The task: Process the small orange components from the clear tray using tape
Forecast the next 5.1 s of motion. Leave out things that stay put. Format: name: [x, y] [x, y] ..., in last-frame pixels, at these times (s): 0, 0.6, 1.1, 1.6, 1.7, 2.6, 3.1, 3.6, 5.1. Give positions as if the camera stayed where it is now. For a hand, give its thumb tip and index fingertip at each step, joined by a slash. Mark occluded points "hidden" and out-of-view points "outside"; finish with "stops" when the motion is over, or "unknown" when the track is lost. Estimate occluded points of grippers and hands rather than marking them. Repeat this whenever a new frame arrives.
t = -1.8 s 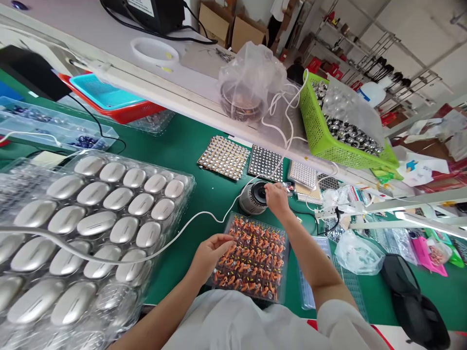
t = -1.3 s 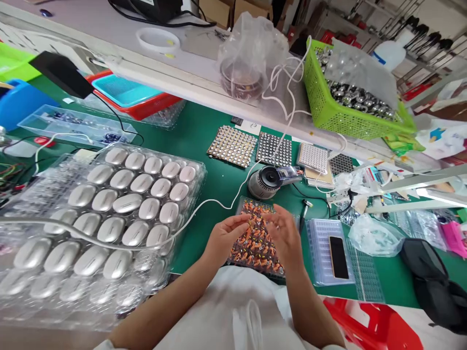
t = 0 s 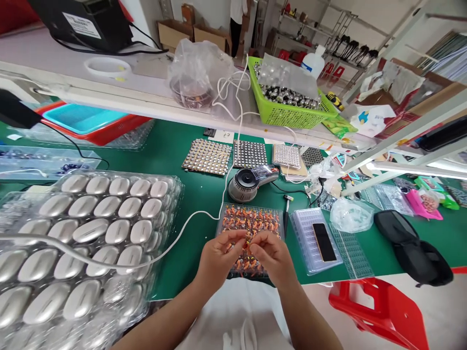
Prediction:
small orange component: [248, 239] [248, 240] [248, 237] [246, 238] [246, 238] [245, 242] [246, 239] [244, 241] [284, 224]
left hand: [246, 241]/[246, 235] [245, 243]/[248, 239] [244, 242]/[249, 240] [244, 245]/[247, 240] [244, 246]/[246, 241] [243, 243]/[236, 242] [241, 247]/[245, 242] [240, 246]/[241, 244] [256, 238]/[248, 235]
right hand: [253, 246]/[253, 248] [251, 242]/[253, 246] [251, 239]/[253, 243] [247, 238]/[251, 229] [247, 239]/[249, 231] [248, 243]/[246, 243] [250, 240]/[248, 241] [248, 245]/[245, 240] [283, 220]/[282, 224]

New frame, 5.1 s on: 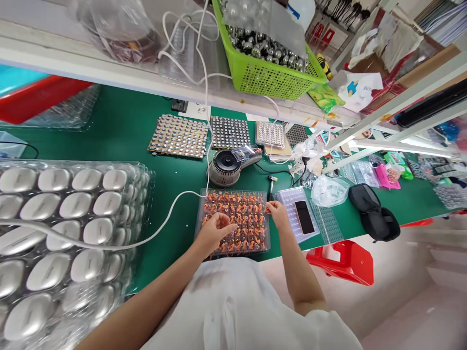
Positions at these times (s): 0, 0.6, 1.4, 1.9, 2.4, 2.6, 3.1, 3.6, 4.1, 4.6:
small orange component: [267, 206] [262, 195] hidden hidden hidden hidden hidden hidden hidden hidden
small orange component: hidden hidden [251, 206] [230, 232] [223, 237] [220, 236] [209, 219] [200, 212] [203, 213] [226, 237]
left hand: [237, 225]/[229, 222] [231, 219]/[225, 219] [227, 218]/[227, 215] [226, 234]/[226, 224] [217, 238]/[216, 229] [215, 234]/[216, 226] [210, 222]/[208, 220] [199, 213]/[200, 211] [201, 215]/[203, 212] [224, 242]/[226, 234]
right hand: [266, 202]/[265, 206] [261, 194]/[262, 194] [253, 204]/[253, 208] [236, 239]/[235, 240] [232, 245]/[224, 245] [229, 246]/[221, 245] [231, 182]/[232, 183] [222, 172]/[221, 179] [219, 211]/[220, 213] [230, 244]/[231, 246]

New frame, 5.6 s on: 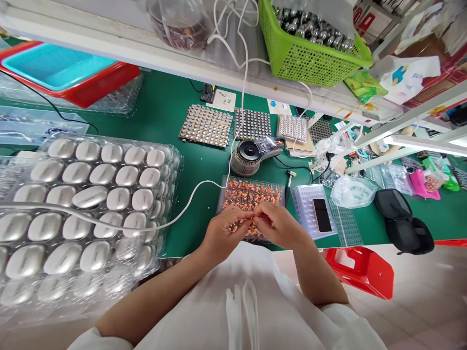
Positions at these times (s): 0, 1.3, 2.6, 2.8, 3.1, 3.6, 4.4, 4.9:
small orange component: [252, 217] [247, 216] [247, 227] [242, 233] [253, 214] [278, 190] [272, 191] [269, 192]
left hand: [249, 221]/[256, 218] [245, 218]/[239, 215] [248, 224]/[246, 227] [247, 226]/[240, 226] [251, 213]/[244, 214] [241, 202]/[236, 205] [239, 206]/[233, 209] [241, 206]/[235, 209]
right hand: [258, 220]/[260, 223] [252, 216]/[251, 216] [248, 228]/[249, 217] [246, 234]/[246, 220] [257, 215]/[257, 214] [277, 187]/[278, 191] [273, 191]/[273, 190] [272, 191]/[272, 191]

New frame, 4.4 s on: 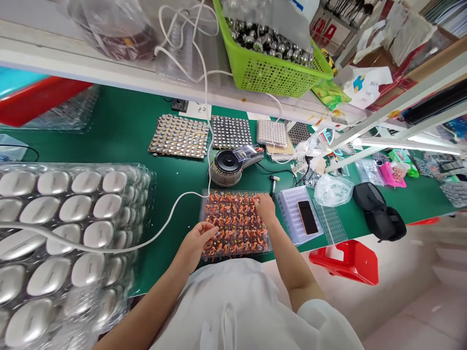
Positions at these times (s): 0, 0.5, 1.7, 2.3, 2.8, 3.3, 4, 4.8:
small orange component: hidden hidden hidden [209, 210] [212, 233] [215, 246] [220, 247] [212, 241]
left hand: [218, 226]/[213, 229] [221, 225]/[216, 229] [204, 216]/[203, 214] [208, 209]/[209, 207] [216, 240]/[217, 235] [216, 250]/[215, 245] [218, 254]/[220, 245] [209, 243]/[211, 240]
right hand: [257, 200]/[258, 198] [256, 200]/[256, 200] [238, 230]/[233, 228] [230, 228]/[226, 226] [218, 241]/[212, 230] [221, 250]/[218, 246] [225, 236]/[224, 235] [215, 240]/[215, 238]

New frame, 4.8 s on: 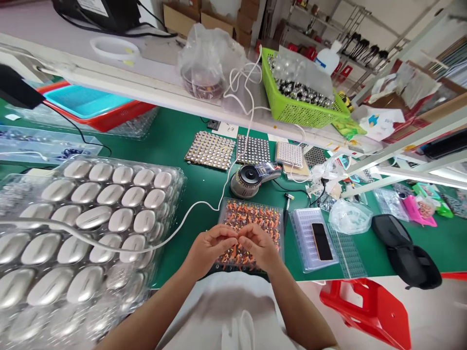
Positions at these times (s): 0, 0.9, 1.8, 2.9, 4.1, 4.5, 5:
small orange component: [239, 239] [220, 220] [250, 239] stops
left hand: [236, 240]/[238, 239] [219, 222]/[219, 220] [250, 242]/[250, 237] [248, 243]/[251, 238] [246, 237]/[241, 233] [246, 240]/[239, 237] [243, 244]/[247, 240]
right hand: [241, 239]/[240, 238] [238, 179]/[238, 185] [255, 246]/[254, 248] [255, 243]/[258, 248] [253, 243]/[252, 235] stops

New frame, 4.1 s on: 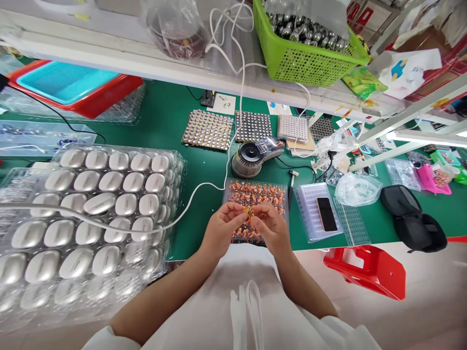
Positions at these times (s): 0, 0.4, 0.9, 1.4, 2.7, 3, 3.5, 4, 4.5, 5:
small orange component: [249, 212] [247, 212] [249, 214] [246, 218] [232, 193] hidden hidden hidden hidden hidden
small orange component: hidden hidden hidden hidden hidden [233, 190] [243, 192] [261, 208] [252, 217] [236, 214]
left hand: [247, 214]/[242, 210] [247, 217]/[240, 214] [244, 220]/[247, 216] [243, 220]/[243, 219] [230, 191]/[232, 193] [230, 191]/[232, 192] [240, 194]/[242, 189] [259, 204]/[258, 205] [253, 215]/[249, 217] [235, 214]/[237, 215]
right hand: [254, 219]/[253, 211] [252, 216]/[250, 214] [254, 216]/[251, 213] [252, 223]/[247, 218] [235, 194]/[237, 194] [235, 193]/[236, 194] [245, 194]/[243, 196] [263, 208]/[258, 209] [248, 156]/[245, 157] [236, 154]/[236, 158]

